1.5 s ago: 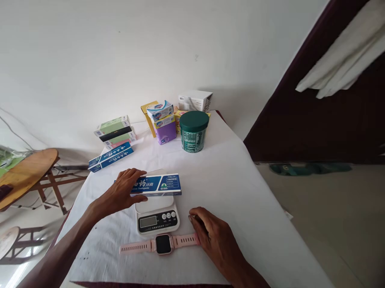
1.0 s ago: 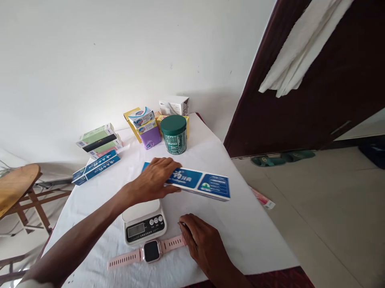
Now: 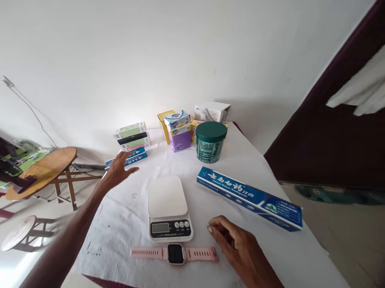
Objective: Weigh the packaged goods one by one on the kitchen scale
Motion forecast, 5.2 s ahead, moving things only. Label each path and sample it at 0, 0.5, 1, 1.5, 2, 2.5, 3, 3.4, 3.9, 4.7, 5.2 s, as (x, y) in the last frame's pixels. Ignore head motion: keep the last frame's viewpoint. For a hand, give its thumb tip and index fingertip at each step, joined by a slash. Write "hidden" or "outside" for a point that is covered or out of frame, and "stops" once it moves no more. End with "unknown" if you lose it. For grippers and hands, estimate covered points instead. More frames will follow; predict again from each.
blue toothpaste box: (128, 158) (129, 157) (157, 178) (165, 186) (186, 175) (257, 185) (246, 186) stops
light green and white toothpaste box: (131, 130) (131, 130) (131, 130) (131, 130) (131, 130) (131, 130) (131, 130) (131, 130) (132, 126) (166, 195) (162, 192)
left hand: (138, 168)/(135, 155) (125, 166)/(123, 158) (144, 186)/(144, 174) (151, 194)/(155, 169) (171, 184)/(173, 169) (230, 186)/(235, 171) (157, 157)/(155, 146) (135, 137)/(128, 123) (133, 134)/(130, 126) (159, 209)/(170, 184) (153, 200)/(159, 184)
right hand: (208, 226)/(211, 232) (198, 206)/(196, 209) (199, 206)/(196, 208) (201, 206)/(197, 208) stops

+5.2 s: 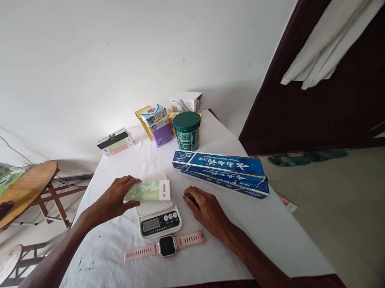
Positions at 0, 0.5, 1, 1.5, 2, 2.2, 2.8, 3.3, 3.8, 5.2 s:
light green and white toothpaste box: (147, 190) (214, 156) (218, 160) stops
black and white toothpaste box: (112, 139) (112, 139) (112, 139) (116, 138) (114, 138) (126, 163) (145, 191) (149, 189) (217, 148) (212, 152)
left hand: (138, 201)/(143, 183) (195, 166)/(200, 147) (192, 166)/(194, 139) (117, 144)/(111, 135) (111, 146)/(108, 142) (119, 169)/(118, 162) (139, 201)/(142, 175) (142, 194)/(144, 187) (205, 155)/(203, 146) (115, 151)/(112, 143)

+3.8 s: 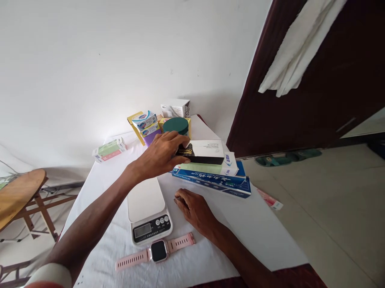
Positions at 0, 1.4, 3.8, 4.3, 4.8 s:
black and white toothpaste box: (200, 151) (191, 156) stops
light green and white toothpaste box: (108, 148) (108, 147) (202, 205) stops
pink and white toothpaste box: (111, 154) (111, 154) (111, 154) (114, 152) (117, 177)
left hand: (190, 159)/(188, 150) (107, 156)/(105, 149) (132, 165)/(131, 158) (115, 156)/(113, 152) (111, 187)/(114, 174)

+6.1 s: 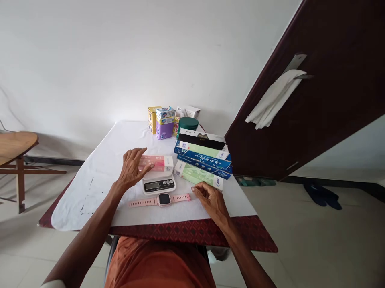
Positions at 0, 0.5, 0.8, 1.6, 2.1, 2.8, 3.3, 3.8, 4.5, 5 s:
pink and white toothpaste box: (155, 164) (158, 162) (168, 161) (196, 169) (198, 170) (158, 162) (156, 165) (134, 147) (124, 136) (125, 137)
left hand: (152, 163)/(148, 150) (157, 165)/(160, 156) (167, 164)/(169, 154) (164, 158)/(163, 148) (193, 172)/(200, 159) (151, 165)/(156, 157) (147, 171)/(151, 153) (124, 153)/(129, 144) (123, 138)/(121, 132) (194, 179)/(202, 166)
right hand: (193, 187)/(195, 192) (195, 187)/(195, 191) (195, 190)/(195, 192) (193, 190)/(192, 191) (193, 190)/(192, 191) (185, 202)/(185, 201) (186, 199)/(186, 198) stops

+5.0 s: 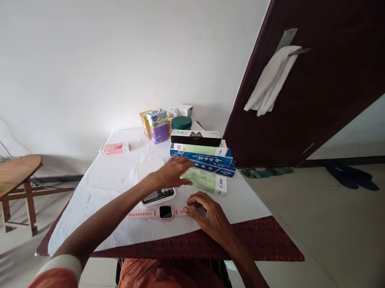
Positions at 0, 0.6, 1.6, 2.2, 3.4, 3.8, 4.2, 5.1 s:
black and white toothpaste box: (196, 138) (196, 138) (196, 138) (196, 138) (200, 138) (169, 146) (154, 172) (129, 147)
light green and white toothpaste box: (202, 179) (201, 171) (151, 171) (119, 143) (115, 145) stops
left hand: (192, 184)/(198, 169) (189, 177)/(197, 161) (147, 177)/(148, 156) (115, 148)/(118, 140) (195, 142)/(195, 134) (162, 153)/(164, 144) (149, 178)/(151, 169) (121, 153)/(126, 147)

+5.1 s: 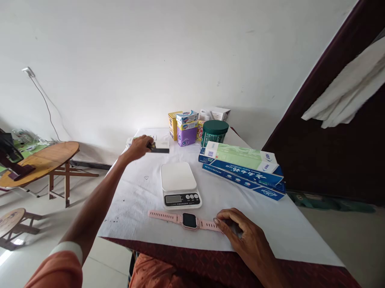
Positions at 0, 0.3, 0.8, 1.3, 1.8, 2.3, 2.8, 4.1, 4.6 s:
light green and white toothpaste box: (240, 157) (240, 157) (240, 157) (240, 157) (214, 147) (179, 175) (179, 176) (141, 148) (146, 145)
black and white toothpaste box: (156, 146) (144, 135) stops
left hand: (148, 150)/(153, 145) (142, 137)/(143, 133) (147, 137)/(148, 126) (236, 160)/(242, 142) (205, 155)/(208, 141) (172, 181)/(176, 169) (172, 183)/(176, 160) (136, 153)/(141, 146) (147, 147)/(149, 141)

